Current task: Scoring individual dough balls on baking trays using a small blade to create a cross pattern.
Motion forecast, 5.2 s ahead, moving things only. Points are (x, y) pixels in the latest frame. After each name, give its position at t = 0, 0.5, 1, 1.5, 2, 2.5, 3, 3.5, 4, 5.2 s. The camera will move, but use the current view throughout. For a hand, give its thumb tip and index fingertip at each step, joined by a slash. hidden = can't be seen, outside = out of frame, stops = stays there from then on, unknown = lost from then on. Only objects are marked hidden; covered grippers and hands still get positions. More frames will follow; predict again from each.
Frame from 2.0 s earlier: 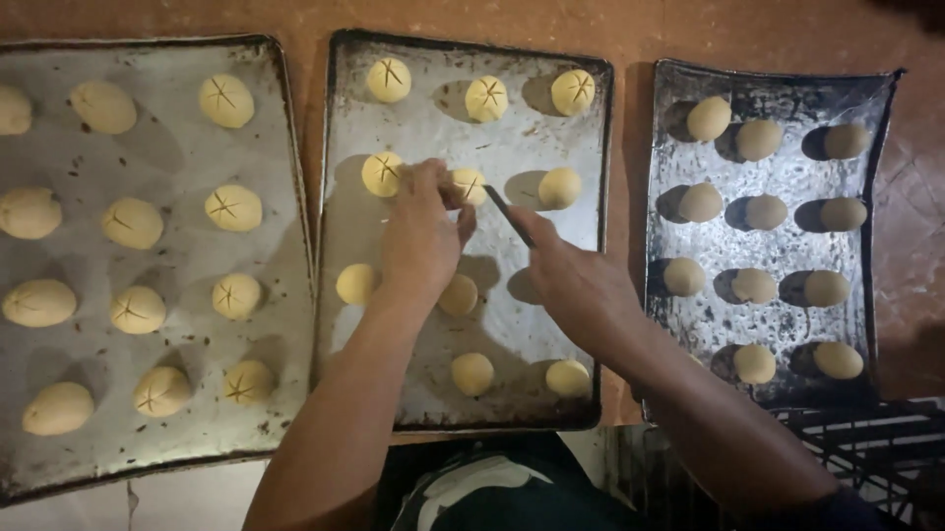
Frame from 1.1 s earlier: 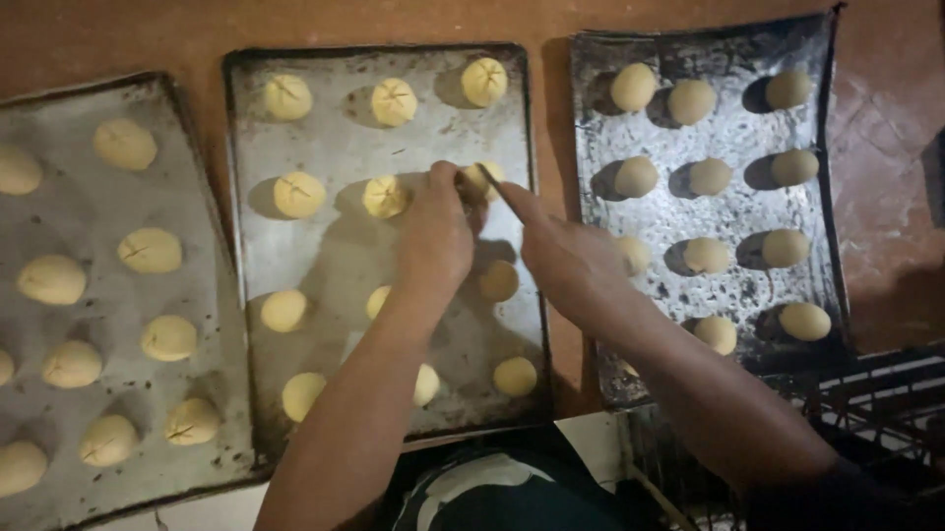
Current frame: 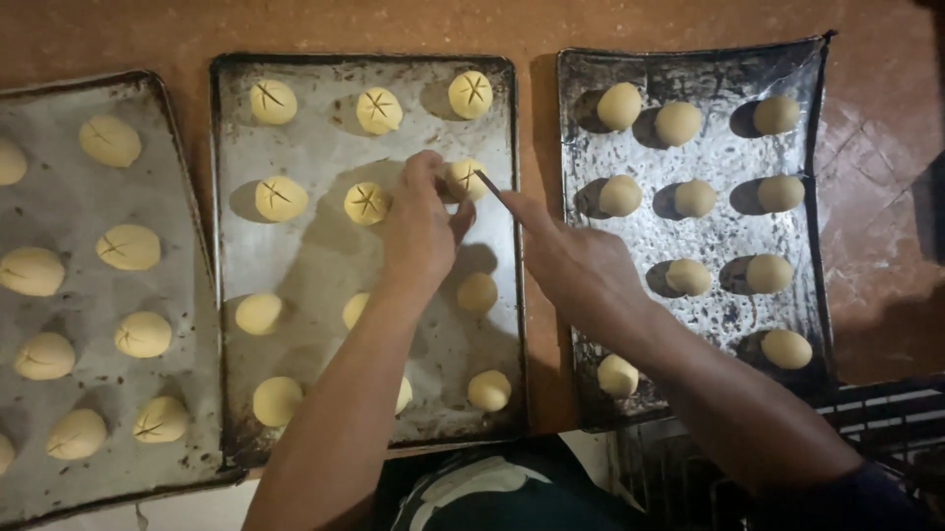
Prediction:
small knife: (496, 192) (489, 242) (255, 322) (295, 344) (290, 337) (248, 288) (311, 327) (286, 326) (378, 337) (409, 337)
dough ball: (258, 313) (258, 313) (258, 307) (262, 296) (267, 290) (264, 284) (283, 271) (274, 277) (280, 283) (280, 283)
dough ball: (357, 310) (357, 310) (357, 310) (357, 310) (357, 310) (357, 310) (357, 310) (357, 310) (358, 311) (379, 287)
left hand: (467, 203)/(447, 169) (430, 226)/(414, 197) (268, 325)/(241, 311) (261, 323)/(238, 287) (260, 306)/(240, 283) (273, 306)/(235, 287) (284, 295)/(254, 284) (255, 287)/(246, 284) (340, 338)/(318, 323) (367, 310)/(351, 278)
right hand: (542, 247)/(510, 203) (519, 282)/(499, 241) (332, 362)/(270, 314) (340, 393)/(298, 328) (342, 376)/(298, 321) (308, 332)/(264, 286) (364, 386)/(322, 323) (329, 363)/(301, 313) (430, 371)/(382, 333) (451, 385)/(412, 336)

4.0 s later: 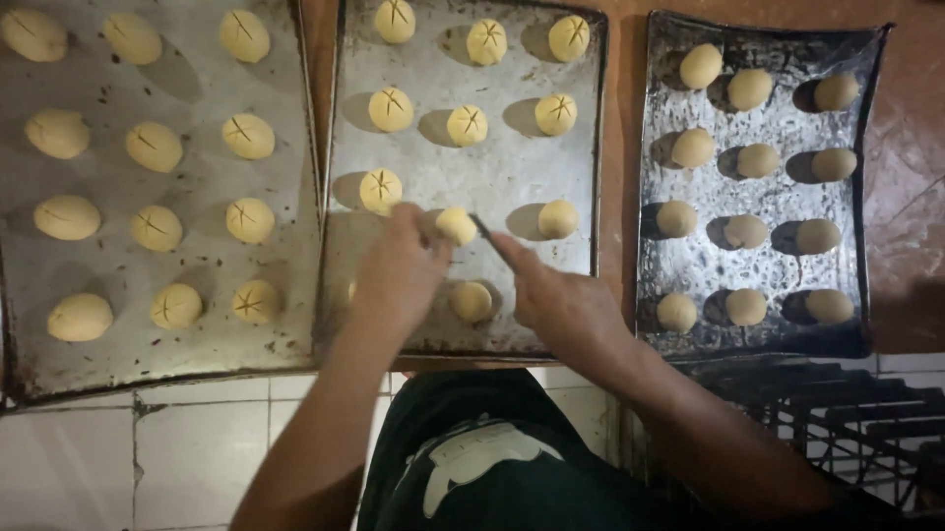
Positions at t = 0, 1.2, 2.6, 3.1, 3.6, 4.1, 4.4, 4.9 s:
small knife: (489, 237) (514, 243) (609, 230) (608, 238) (577, 210) (463, 296) (384, 312) (408, 328)
dough ball: (455, 226) (470, 211) stops
left hand: (448, 239)/(424, 227) (462, 227)/(450, 196) (552, 228)/(547, 193) (546, 219)/(545, 192) (548, 225)/(531, 199) (384, 322)/(352, 281) (389, 326)/(352, 295) (376, 318)/(361, 285)
right hand: (531, 275)/(495, 232) (548, 290)/(519, 241) (638, 292)/(627, 234) (643, 281)/(621, 234) (611, 269)/(584, 218) (497, 341)/(489, 318) (428, 356)/(389, 315) (453, 374)/(412, 330)

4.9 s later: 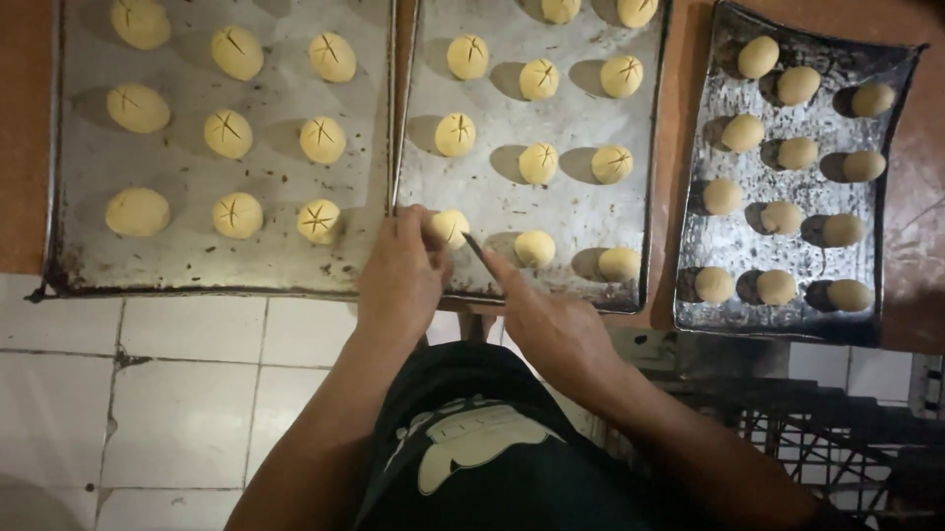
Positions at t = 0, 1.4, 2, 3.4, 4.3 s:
small knife: (481, 257) (563, 259) (589, 282) (676, 277) (666, 271)
left hand: (441, 251)/(430, 216) (520, 284)/(503, 245) (524, 265)/(517, 233) (596, 286)/(578, 251) (610, 281)/(589, 251)
right hand: (519, 307)/(486, 258) (587, 311)/(575, 257) (619, 324)/(593, 279) (697, 324)/(690, 298) (691, 310)/(670, 283)

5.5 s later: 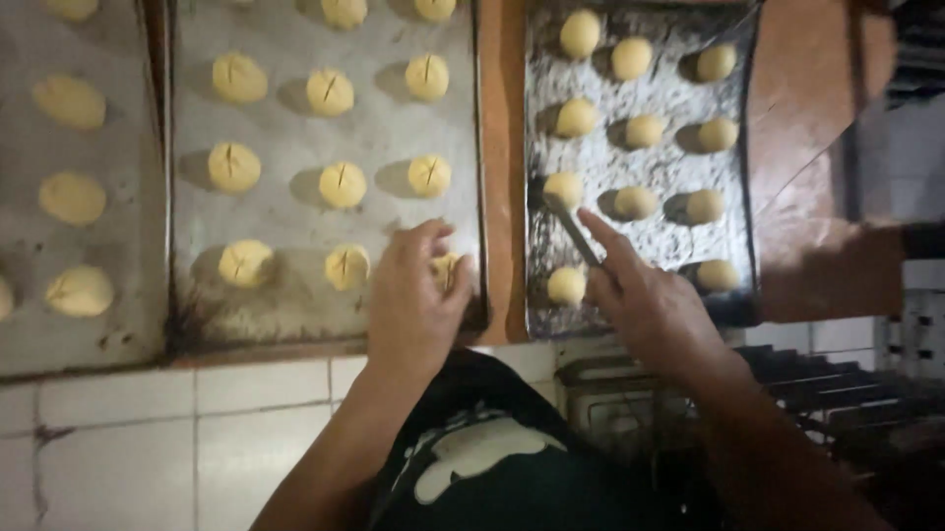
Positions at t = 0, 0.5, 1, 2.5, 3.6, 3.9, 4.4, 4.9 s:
small knife: (577, 236) (611, 26) hidden (572, 18) (674, 50) (632, 32) (665, 39) (763, 37)
dough ball: (580, 32) (584, 36) (575, 26) (552, 30) (566, 25) stops
dough ball: (631, 58) (631, 58) (631, 58) (631, 58) (620, 49) (607, 54) (618, 50) (623, 51)
left hand: (471, 257)/(451, 223) (580, 82)/(552, 17) (564, 43)/(546, 39) (540, 43)/(533, 36) (612, 63)/(605, 34) (599, 79)/(589, 55) (609, 78)/(600, 44) (659, 53)/(654, 21)
right hand: (586, 277)/(575, 213) (639, 81)/(616, 27) (611, 72)/(581, 12) (625, 51)/(587, 23) (713, 91)/(683, 56) (675, 75)/(643, 42) (692, 75)/(667, 42) (787, 67)/(770, 29)

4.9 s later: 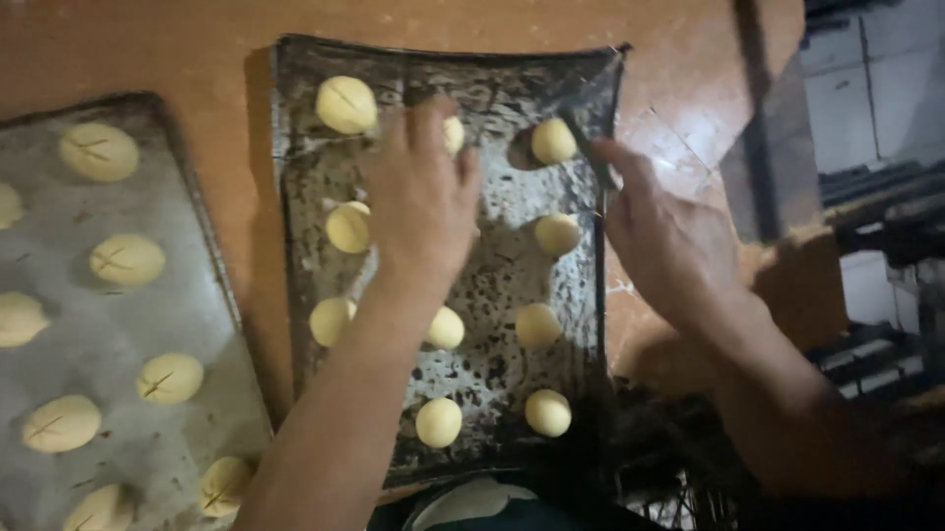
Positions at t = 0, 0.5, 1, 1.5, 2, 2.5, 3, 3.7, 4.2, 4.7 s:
small knife: (589, 153) (561, 128) (577, 145) (594, 152) (612, 190) (348, 238) (369, 247) (397, 258) (372, 234) (471, 250)
left hand: (470, 152)/(453, 116) (531, 158)/(530, 136) (544, 161)/(527, 132) (548, 150)/(532, 115) (538, 167)/(525, 135) (356, 265)/(312, 231) (320, 254)/(317, 267) (351, 236)/(335, 206) (356, 238)/(324, 213) (461, 271)/(432, 235)
right hand: (619, 198)/(598, 144) (603, 194)/(576, 144) (619, 209)/(603, 164) (639, 203)/(620, 160) (646, 238)/(616, 178) (421, 303)/(372, 238) (485, 328)/(489, 317) (457, 305)/(418, 259) (444, 292)/(396, 244) (518, 317)/(489, 269)

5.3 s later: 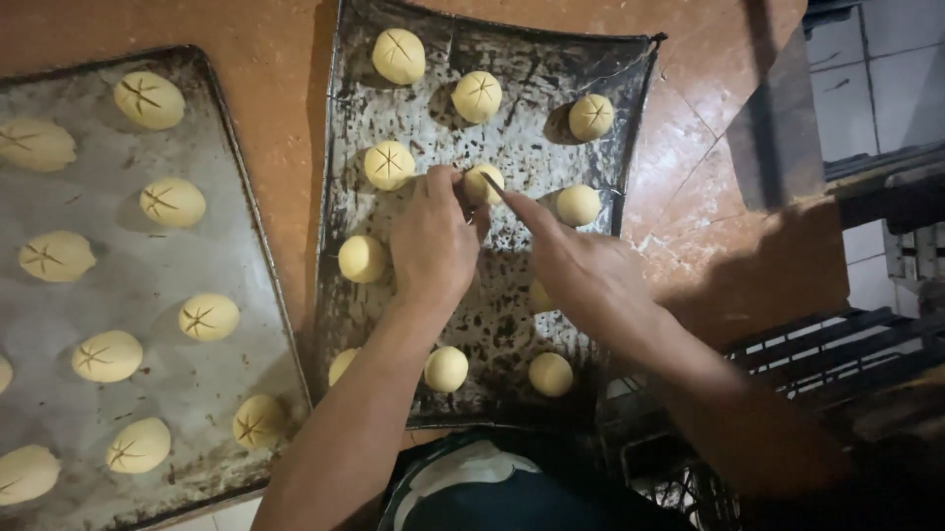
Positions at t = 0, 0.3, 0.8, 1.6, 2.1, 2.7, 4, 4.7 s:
small knife: (498, 189) (521, 217) (505, 193) (591, 198) (594, 195) (611, 213) (478, 291) (527, 330)
dough ball: (457, 277) (457, 277) (457, 277) (457, 277) (457, 277) (457, 277) (463, 275) (462, 300)
left hand: (479, 210)/(456, 181) (477, 196)/(470, 169) (475, 201)/(458, 180) (573, 224)/(557, 195) (564, 224)/(548, 195) (572, 224)/(558, 190) (472, 309)/(445, 264) (465, 327)/(467, 273)
right hand: (545, 248)/(514, 203) (568, 269)/(536, 218) (556, 253)/(523, 211) (626, 254)/(611, 208) (624, 250)/(604, 202) (640, 266)/(627, 225) (512, 349)/(494, 297) (535, 386)/(535, 323)

